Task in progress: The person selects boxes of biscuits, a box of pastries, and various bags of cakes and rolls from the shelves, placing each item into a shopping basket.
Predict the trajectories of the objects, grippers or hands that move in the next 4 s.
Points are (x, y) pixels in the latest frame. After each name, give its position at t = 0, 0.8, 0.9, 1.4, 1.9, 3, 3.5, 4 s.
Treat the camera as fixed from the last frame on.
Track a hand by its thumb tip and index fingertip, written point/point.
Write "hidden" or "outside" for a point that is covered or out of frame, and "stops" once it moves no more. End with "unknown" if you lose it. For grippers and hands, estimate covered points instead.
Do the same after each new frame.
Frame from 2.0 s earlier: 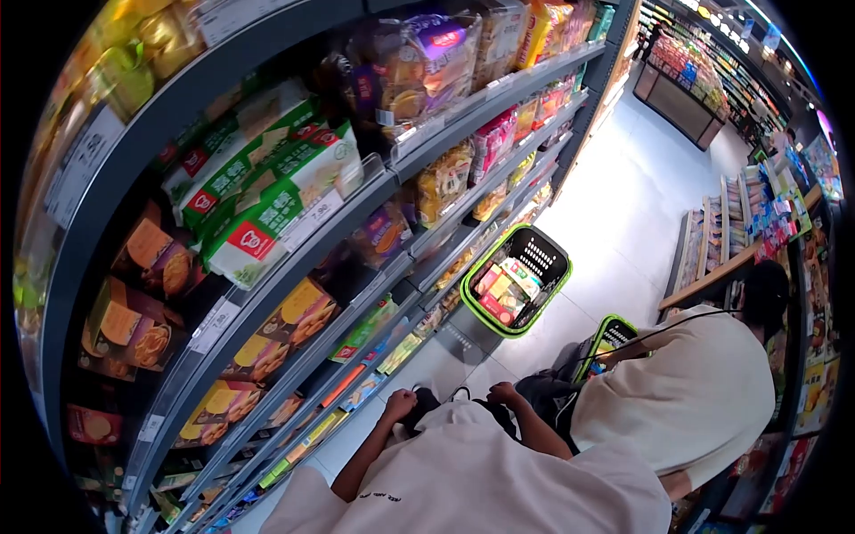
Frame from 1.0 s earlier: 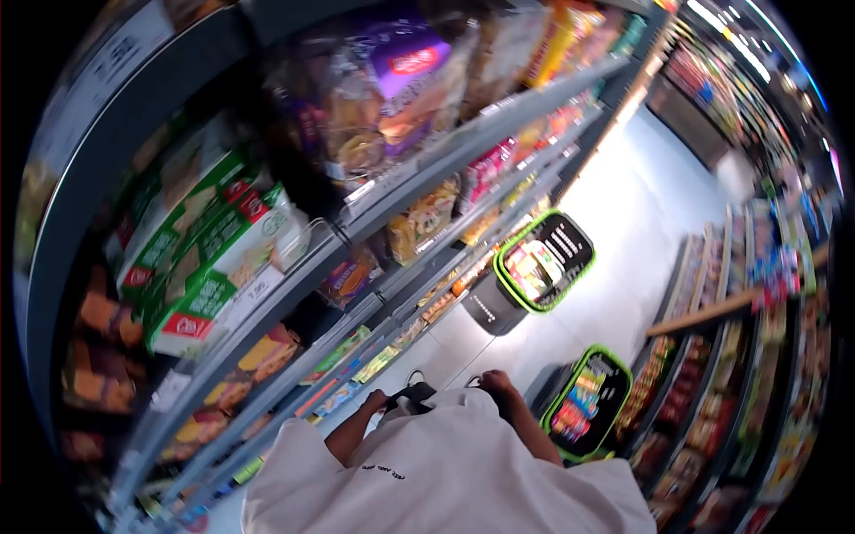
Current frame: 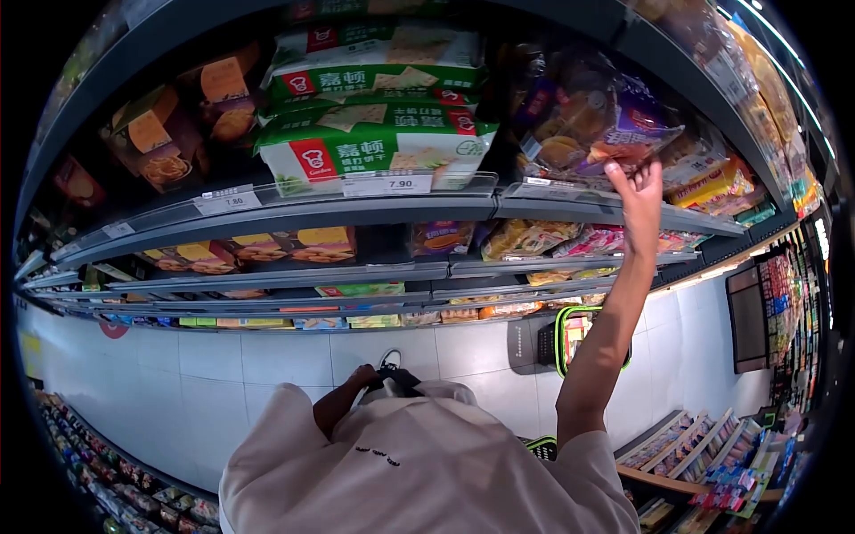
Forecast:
purple and clear bag of dorayaki cakes: (601, 127) (583, 205) (595, 207) (625, 264) (592, 336) (611, 361) (614, 353) (610, 341)
left hand: (385, 378)/(372, 378) (386, 375)/(375, 374) (384, 378)/(376, 375) (483, 356)/(483, 350) (561, 354)/(559, 339) (581, 354)/(576, 351) (593, 345)/(585, 342) (614, 351)/(603, 351)
right hand: (612, 165)/(634, 145) (619, 215)/(642, 185) (633, 227)/(656, 196) (658, 296)/(675, 283) (609, 366)/(606, 359) (616, 360)/(615, 364) (621, 350)/(619, 359) (616, 342)/(614, 350)

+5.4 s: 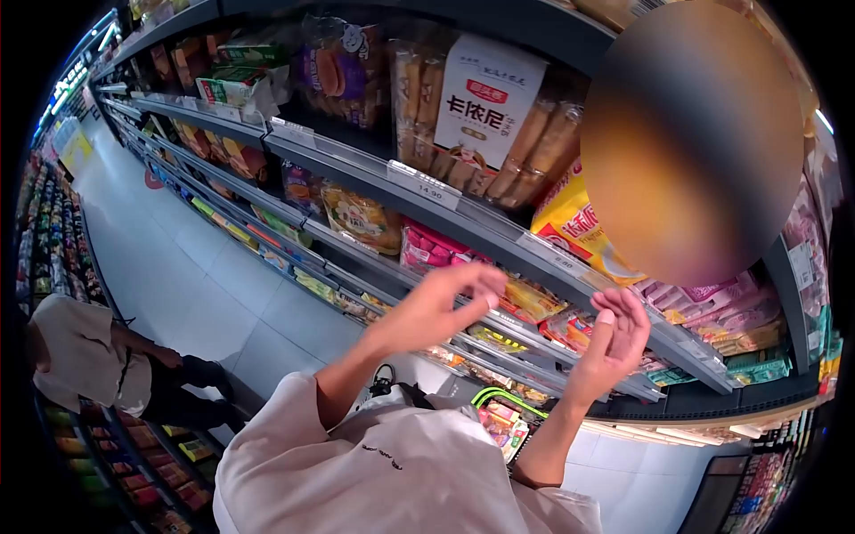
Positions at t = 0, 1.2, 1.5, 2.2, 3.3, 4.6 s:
clear pastry box with white label: (484, 120) (425, 206) (450, 230) (642, 384) (538, 438) (542, 454)
left hand: (493, 303)/(502, 284) (386, 191)/(378, 169) (394, 233)/(388, 206) (568, 435)/(584, 384) (535, 412)/(527, 409) (488, 434)/(482, 424)
right hand: (606, 312)/(625, 291) (483, 236)/(550, 202) (499, 256)/(551, 210) (623, 386)/(653, 335) (539, 452)/(529, 440) (530, 459)/(525, 452)

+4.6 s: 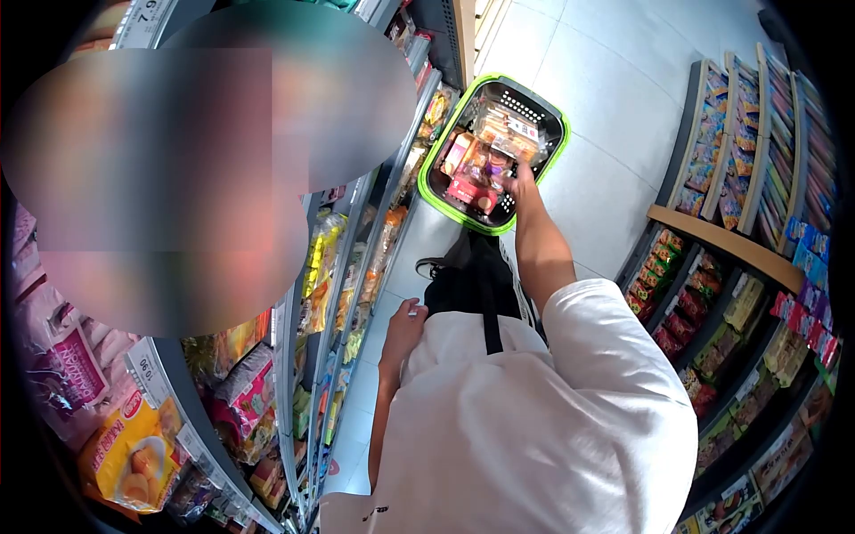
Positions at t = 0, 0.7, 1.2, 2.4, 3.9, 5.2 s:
yellow bag of round cakes: (134, 457) (134, 457) (134, 457) (230, 473) (409, 233) (489, 178)
left hand: (425, 308)/(418, 300) (345, 346)/(339, 324) (191, 516)/(178, 515) outside (363, 327)/(343, 301) (424, 326)/(410, 305)
right hand: (514, 153)/(504, 155) (339, 236)/(334, 228) (158, 482)/(117, 462) outside/(147, 515) (422, 268)/(406, 255) (479, 201)/(472, 202)

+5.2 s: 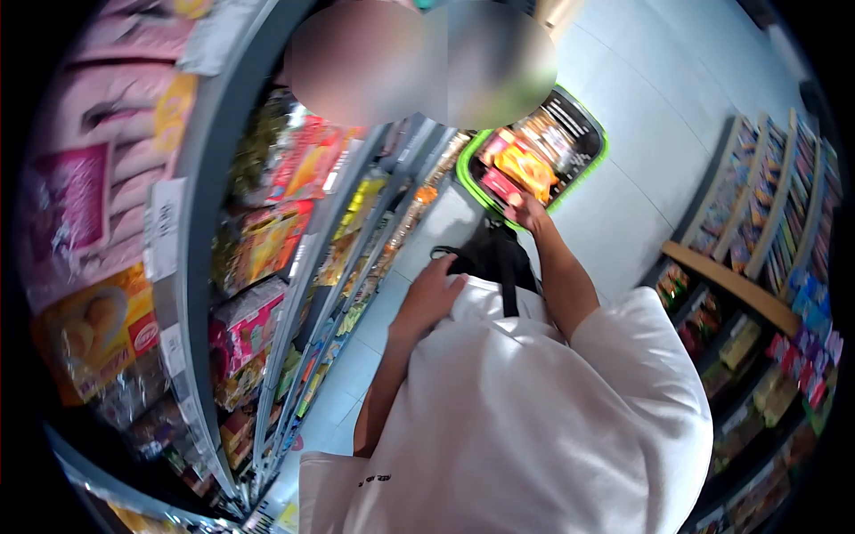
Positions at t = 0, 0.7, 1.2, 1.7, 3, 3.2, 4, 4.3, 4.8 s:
large pink Swiss roll bag: (94, 187) (94, 187) (72, 193) (70, 220) (164, 357) (196, 343) (469, 198) (493, 197) (534, 188)
left hand: (464, 279)/(451, 257) (237, 329)/(223, 300) (101, 327)/(88, 323) (125, 358)/(94, 361) (128, 428)/(123, 398) (143, 399)/(140, 363) (439, 230)/(443, 223) (447, 242)/(448, 238) (448, 259)/(450, 255)
right hand: (518, 190)/(510, 190) (167, 192)/(158, 150) (84, 176)/(77, 116) (96, 208)/(82, 121) (263, 353)/(237, 213) (288, 317)/(263, 181) (511, 194)/(498, 182) (510, 192)/(506, 188) (542, 174)/(537, 170)

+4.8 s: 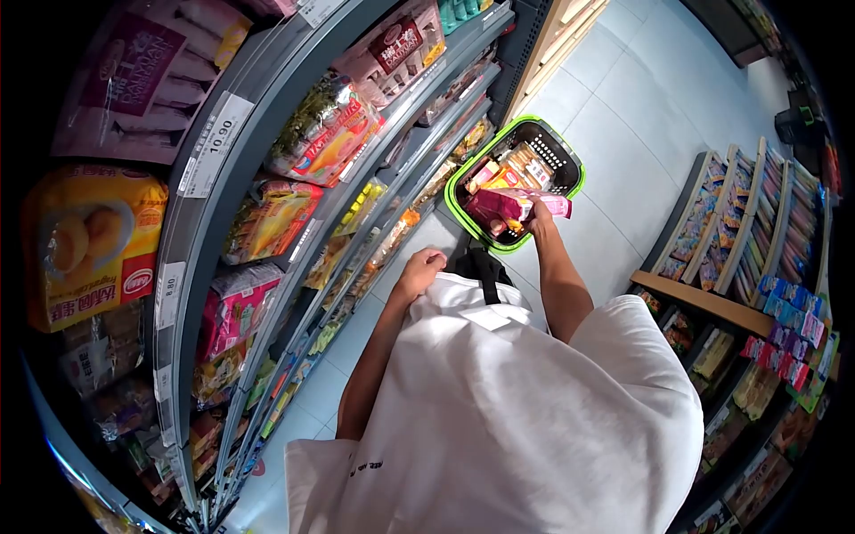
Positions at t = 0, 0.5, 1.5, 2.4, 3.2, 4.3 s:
large pink Swiss roll bag: (518, 206) (526, 169) stops
small pink strawberry Swiss roll pack: outside outside outside outside (424, 152) (509, 203)
left hand: (443, 258)/(443, 257) (441, 260)/(442, 259) outside/(187, 9) unknown
right hand: (526, 194)/(522, 191) (514, 180)/(508, 179) unknown

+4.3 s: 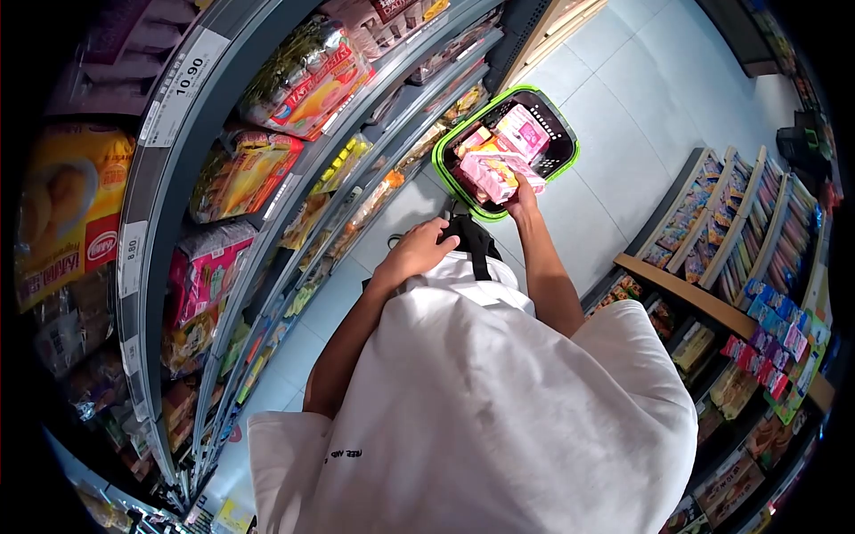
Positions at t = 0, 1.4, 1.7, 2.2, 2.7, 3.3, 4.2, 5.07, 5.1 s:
yellow banana Swiss roll pack: hidden hidden hidden hidden hidden hidden (334, 101) (406, 111) (410, 114)
left hand: (456, 239)/(444, 224) (436, 234)/(425, 222) (433, 234)/(423, 222) (421, 239)/(411, 229) (419, 239)/(409, 231) (411, 228)/(403, 212) (349, 210)/(323, 155) (399, 196)/(389, 170) (402, 197)/(395, 173)
right hand: (514, 171)/(506, 167) outside unknown

